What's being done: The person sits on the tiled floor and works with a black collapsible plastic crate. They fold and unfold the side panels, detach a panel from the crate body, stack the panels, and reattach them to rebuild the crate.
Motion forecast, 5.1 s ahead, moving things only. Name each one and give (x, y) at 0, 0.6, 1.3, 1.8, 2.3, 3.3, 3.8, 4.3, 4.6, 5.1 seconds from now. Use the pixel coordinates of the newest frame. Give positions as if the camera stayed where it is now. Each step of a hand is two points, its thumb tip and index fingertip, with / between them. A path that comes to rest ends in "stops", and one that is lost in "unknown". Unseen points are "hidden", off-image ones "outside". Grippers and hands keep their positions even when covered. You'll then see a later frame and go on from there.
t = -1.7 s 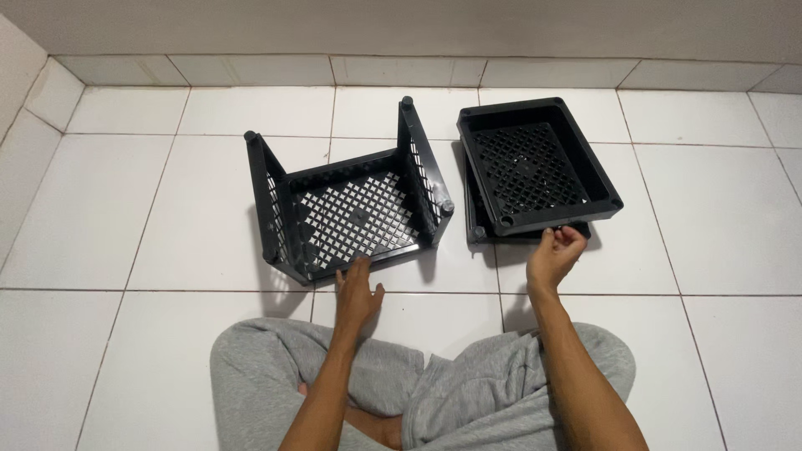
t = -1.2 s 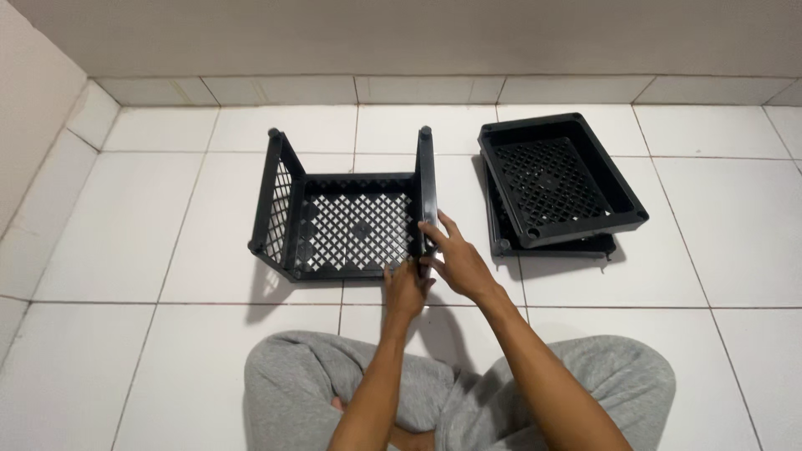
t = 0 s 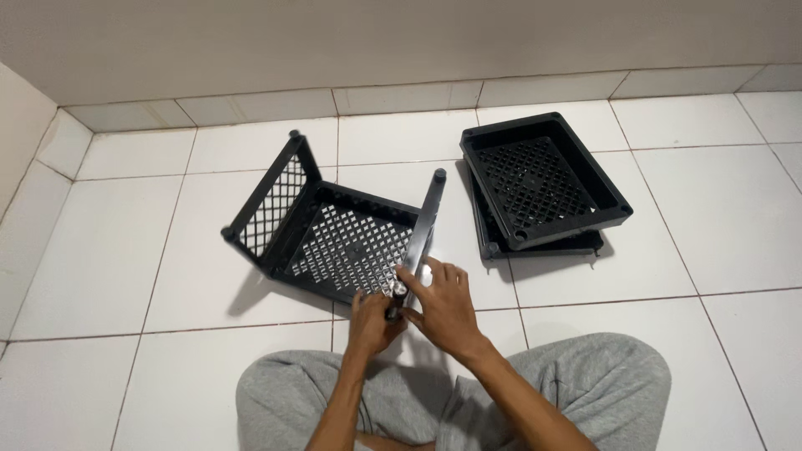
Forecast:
black plastic crate tray: (352, 251) (329, 260) (338, 257) (357, 251) (359, 254) (364, 259) (368, 264) stops
black lattice side panel: (419, 244) (400, 261) (397, 230) (375, 188) (368, 194) (377, 197) (381, 201) stops
black lattice side panel: (273, 205) (321, 164) (317, 173) (327, 188) (334, 196) (338, 200) (343, 204) (349, 203) (342, 207) (344, 212)
left hand: (403, 323)/(398, 312) (340, 288)/(330, 274) (317, 227)/(309, 236) (285, 230)/(296, 249) (269, 238)/(285, 257) (284, 248)/(299, 267) (286, 251)/(299, 266) (296, 245)/(307, 263) (287, 251)/(300, 268) (295, 254)/(308, 270)
right hand: (398, 317)/(397, 270) (388, 225)/(408, 203) (519, 200)/(514, 194) (455, 245)/(438, 241) (461, 245)/(437, 245) (463, 248)/(448, 240) (463, 255)/(454, 235) (460, 253)/(472, 216) (467, 255)/(447, 240) (471, 249)/(477, 243)

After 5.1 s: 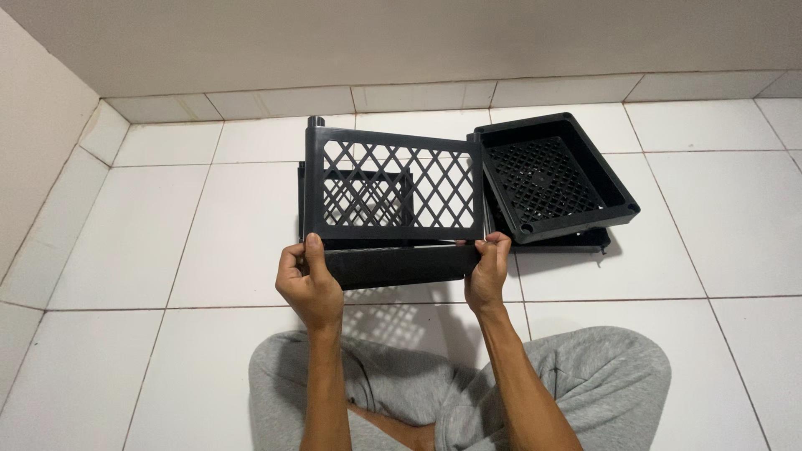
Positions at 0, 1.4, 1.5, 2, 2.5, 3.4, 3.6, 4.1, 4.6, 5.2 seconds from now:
black plastic crate tray: (382, 251) (409, 269) (413, 269) (404, 254) (394, 252) (424, 236) (425, 233) (355, 226) (349, 209) (338, 208)
black lattice side panel: (396, 184) (554, 167) (545, 170) stops
black lattice side panel: (358, 200) (369, 185) (372, 181) (347, 177) (322, 203) (368, 166) (387, 152) (397, 157) (401, 161) (387, 163)
left hand: (311, 236)/(322, 252) (384, 308)/(368, 315) (402, 312)/(382, 317) (433, 301)/(415, 295) (327, 270)/(316, 259) (398, 256)/(379, 238) (409, 252)/(392, 232) (422, 232)/(409, 213) (423, 249)/(408, 233) (424, 253)/(402, 246)
right hand: (479, 242)/(485, 237) (567, 201)/(568, 203) (555, 210)/(566, 211) (453, 282)/(489, 268) (461, 256)/(461, 244) (380, 228)/(384, 242) (395, 216)/(395, 228) (423, 200)/(418, 206) (426, 220)/(420, 225) (418, 223)/(411, 227)

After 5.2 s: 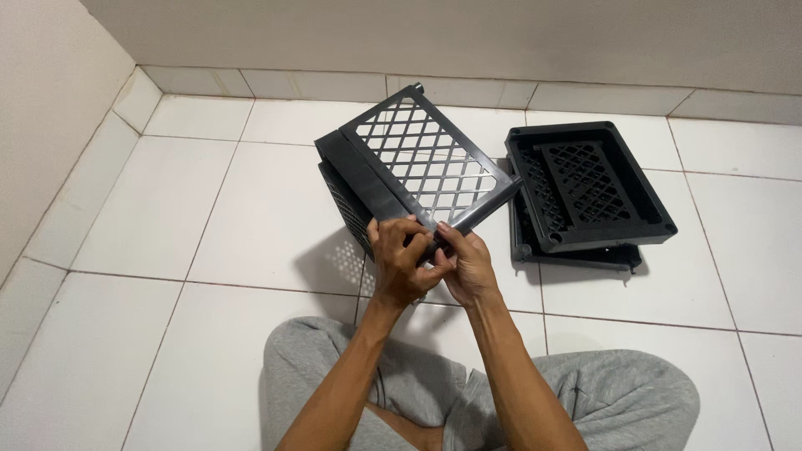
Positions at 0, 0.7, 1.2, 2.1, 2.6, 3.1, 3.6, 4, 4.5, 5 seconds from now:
black plastic crate tray: (366, 200) (375, 241) (384, 257) (417, 291) (427, 295) (427, 252) (412, 213) (422, 185) (580, 147) (596, 170)
black lattice side panel: (426, 160) (420, 166) (423, 181) (569, 164) (593, 164) (597, 157) stops
left hand: (450, 255)/(428, 246) (315, 186)/(292, 177) (316, 174)/(324, 190) (339, 229)/(349, 244) (340, 257)/(353, 266) (354, 279)/(360, 278) (366, 285)/(347, 283) (404, 253)/(402, 242) (538, 207)/(494, 181) (556, 207)/(514, 191)
right hand: (446, 224)/(438, 227) (456, 246)/(449, 235) (472, 261)/(467, 250) (573, 221)/(563, 215) (602, 196)/(614, 210) (513, 283)/(490, 264) (457, 277)/(458, 259) (511, 232)/(499, 221) (600, 204)/(619, 197) (605, 217)/(655, 221)

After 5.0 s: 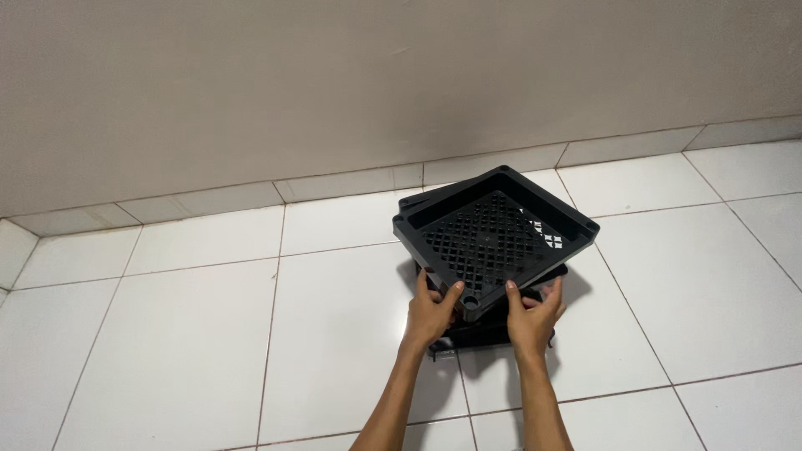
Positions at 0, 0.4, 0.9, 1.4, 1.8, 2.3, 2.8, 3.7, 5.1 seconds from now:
black plastic crate tray: (491, 238) (493, 241) (491, 238) (447, 215) (339, 325) (346, 337) (338, 323) (300, 336) (332, 321)
black lattice side panel: (482, 231) (482, 231) (482, 231) (482, 231) (482, 231) (482, 231) (482, 232) (257, 334) (259, 306)
left hand: (459, 286)/(420, 272) (462, 282)/(435, 249) (466, 325)/(471, 293) (415, 325)/(420, 312) (285, 436)/(296, 421) (282, 408)/(293, 393) (283, 393)/(289, 376) (292, 360)/(281, 344) (289, 386)/(273, 365)
right hand: (510, 285)/(558, 278) (502, 290)/(509, 263) (483, 298)/(482, 284) (530, 292)/(550, 279) (426, 329)/(437, 297) (420, 356)/(431, 339) (480, 275)/(507, 241) (333, 428)/(330, 388) (273, 340)/(277, 336)

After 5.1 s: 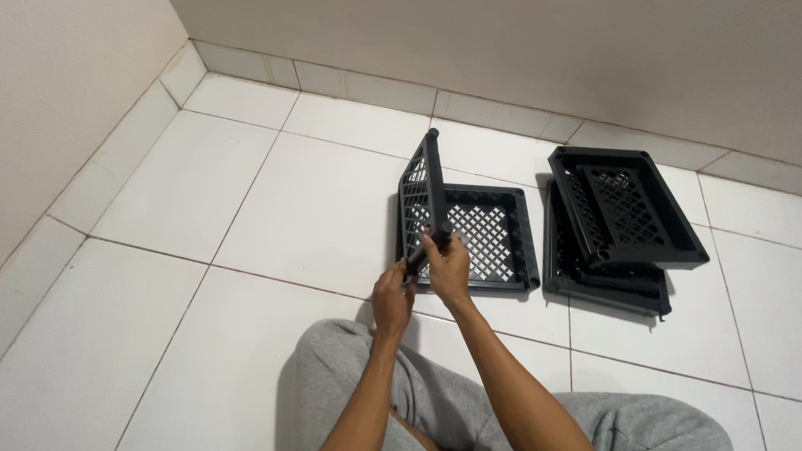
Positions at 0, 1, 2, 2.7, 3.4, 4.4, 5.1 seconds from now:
black lattice side panel: (623, 208) (623, 208) (623, 208) (623, 208) (617, 218) (597, 219) (573, 223)
left hand: (412, 281)/(403, 259) (406, 278)/(394, 269) (401, 280)/(390, 272) (399, 286)/(383, 272) (475, 337)/(478, 296) (475, 333)/(473, 295) (546, 298)/(531, 253)
right hand: (424, 237)/(424, 235) (425, 265)/(420, 248) (407, 247)/(421, 229) (401, 268)/(408, 252) (602, 256)/(653, 240) (583, 259)/(635, 260) (569, 270)/(589, 254)

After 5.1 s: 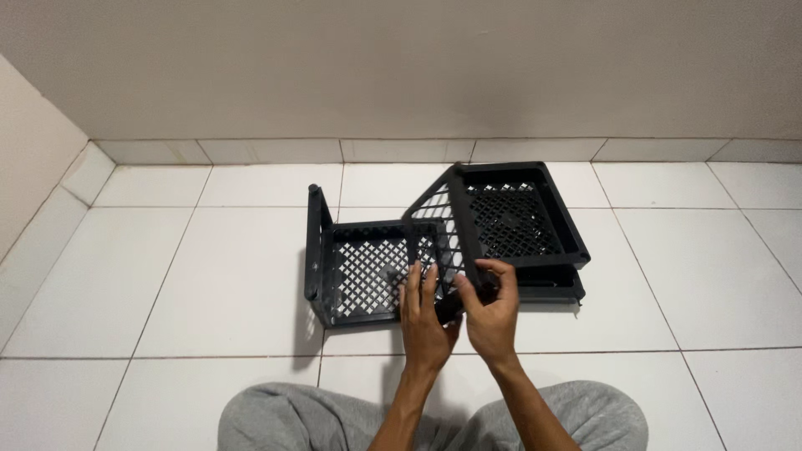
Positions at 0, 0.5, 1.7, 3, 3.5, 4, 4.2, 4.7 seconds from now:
black lattice side panel: (445, 238) (436, 283) (463, 238) (453, 255) stops
black plastic crate tray: (514, 217) (514, 217) (514, 217) (514, 217) (516, 221) (513, 221) (510, 217) (520, 187)
left hand: (458, 309)/(431, 271) (365, 276)/(375, 266) (423, 353)/(421, 324) (443, 334)/(447, 316) (437, 297)/(431, 297) (443, 272)/(435, 276) (447, 267)/(436, 272) (441, 257)/(434, 265)
right hand: (456, 280)/(473, 262) (506, 274)/(492, 265) (466, 258)/(481, 264) (449, 330)/(456, 308) (504, 290)/(505, 263) (502, 291)/(499, 275) (496, 286)/(492, 269) (507, 274)/(500, 255)

